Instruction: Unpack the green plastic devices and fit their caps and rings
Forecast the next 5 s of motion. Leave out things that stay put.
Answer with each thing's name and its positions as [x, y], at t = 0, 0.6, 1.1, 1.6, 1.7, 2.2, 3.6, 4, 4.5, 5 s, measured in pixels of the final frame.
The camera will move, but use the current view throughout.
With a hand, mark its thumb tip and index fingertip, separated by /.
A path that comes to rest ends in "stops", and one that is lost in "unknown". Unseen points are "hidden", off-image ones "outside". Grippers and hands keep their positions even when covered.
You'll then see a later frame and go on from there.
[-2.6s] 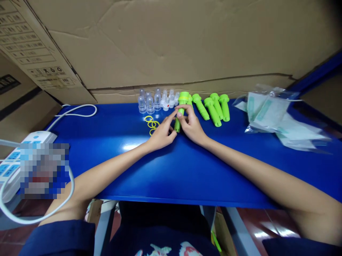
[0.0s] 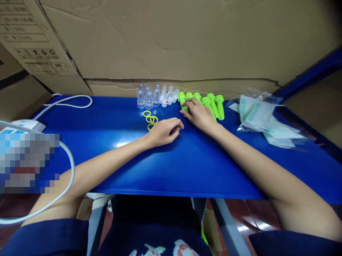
green plastic device: [198, 98] [199, 101] [202, 90] [174, 102] [172, 103] [167, 108] [168, 110] [168, 112] [170, 114] [171, 113]
yellow ring: [154, 119] hidden hidden [157, 99] [156, 100] [155, 102] [157, 103] [157, 104] [159, 108] [162, 107]
left hand: [176, 129]/[182, 130] [159, 120]/[157, 116] [160, 110]/[161, 107] [153, 93]/[158, 95] [152, 94]/[157, 96] [153, 95]/[156, 97] [159, 97]/[161, 98] [159, 99]/[159, 93] [162, 103]/[162, 94] [163, 103]/[163, 91]
right hand: [183, 110]/[182, 106] [195, 107]/[202, 102] [196, 99]/[207, 86] [178, 111]/[177, 104] [177, 112]/[175, 105] [173, 117]/[171, 110] [171, 120]/[170, 110] stops

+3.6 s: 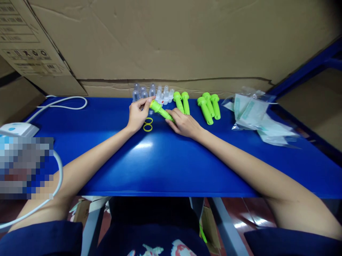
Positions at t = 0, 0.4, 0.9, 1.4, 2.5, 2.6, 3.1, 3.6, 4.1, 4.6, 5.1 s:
green plastic device: [161, 111] [161, 112] [163, 115] [164, 114] [166, 114] [167, 114] [171, 123] [170, 123] [171, 121] stops
yellow ring: [151, 104] [151, 105] [154, 108] [156, 107] [159, 105] [159, 105] [164, 108] [165, 106] [167, 104] stops
left hand: [153, 97]/[156, 98] [153, 100]/[153, 94] [156, 104]/[157, 95] [157, 104]/[157, 92] [157, 102]/[153, 89] [159, 101]/[155, 88] [164, 105]/[163, 93] [163, 104]/[169, 96] [170, 113]/[170, 95] [172, 115]/[166, 94] [172, 117]/[167, 97]
right hand: [166, 121]/[165, 110] [166, 123]/[164, 112] [166, 123]/[163, 111] [167, 122]/[164, 110] [167, 122]/[165, 106] [166, 122]/[165, 103] [165, 125]/[164, 99] [164, 122]/[167, 100] [165, 118]/[172, 98] [164, 122]/[170, 102] [164, 122]/[170, 98]

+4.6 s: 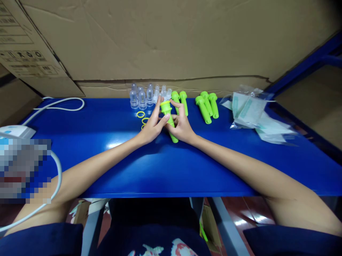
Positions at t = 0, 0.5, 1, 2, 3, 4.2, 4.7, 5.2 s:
left hand: [170, 115]/[164, 94] [170, 117]/[165, 97] [174, 122]/[165, 98] [176, 124]/[164, 99] [175, 124]/[163, 99] [174, 123]/[164, 107] [173, 124]/[165, 106] [170, 123]/[164, 114]
right hand: [161, 123]/[167, 102] [161, 122]/[168, 98] [161, 122]/[168, 95] [163, 121]/[168, 107] [163, 120]/[169, 100] [161, 119]/[172, 99] [161, 121]/[170, 106] [160, 123]/[170, 109]

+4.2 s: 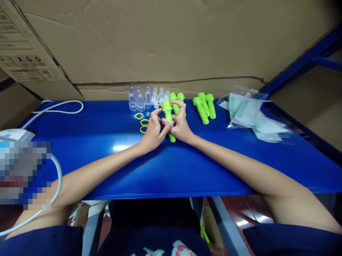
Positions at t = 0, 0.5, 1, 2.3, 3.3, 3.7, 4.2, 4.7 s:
yellow ring: [167, 105] [166, 105] [164, 106] [164, 106] [162, 111] [163, 108] stops
left hand: [172, 124]/[162, 108] [171, 125]/[163, 107] [169, 124]/[162, 116] [168, 123]/[161, 110] [167, 123]/[159, 114] [168, 123]/[159, 111] stops
right hand: [159, 121]/[169, 101] [159, 122]/[168, 107] [158, 124]/[167, 111] [158, 123]/[166, 109] [158, 126]/[165, 113] [157, 123]/[166, 111] stops

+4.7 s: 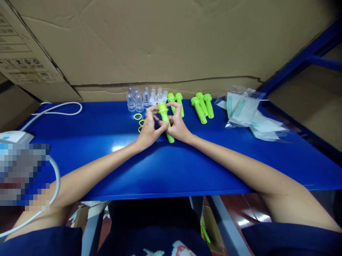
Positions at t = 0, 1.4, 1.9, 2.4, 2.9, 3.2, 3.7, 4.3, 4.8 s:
left hand: [167, 123]/[159, 110] [166, 123]/[159, 111] [166, 123]/[159, 111] [166, 123]/[159, 111] [165, 123]/[158, 112] [165, 122]/[158, 112] [164, 122]/[158, 113] [166, 118]/[159, 113] [165, 116]/[158, 109]

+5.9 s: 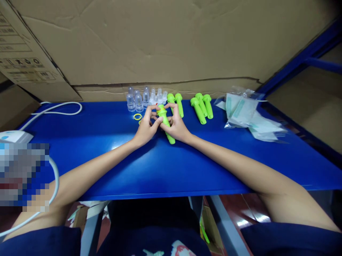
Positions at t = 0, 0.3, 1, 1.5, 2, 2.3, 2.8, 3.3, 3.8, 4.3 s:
left hand: [164, 117]/[159, 110] [164, 117]/[160, 111] [164, 117]/[161, 111] [162, 119]/[162, 111] [163, 119]/[162, 111] [161, 118]/[156, 108] [163, 117]/[154, 110] [158, 115]/[154, 109] stops

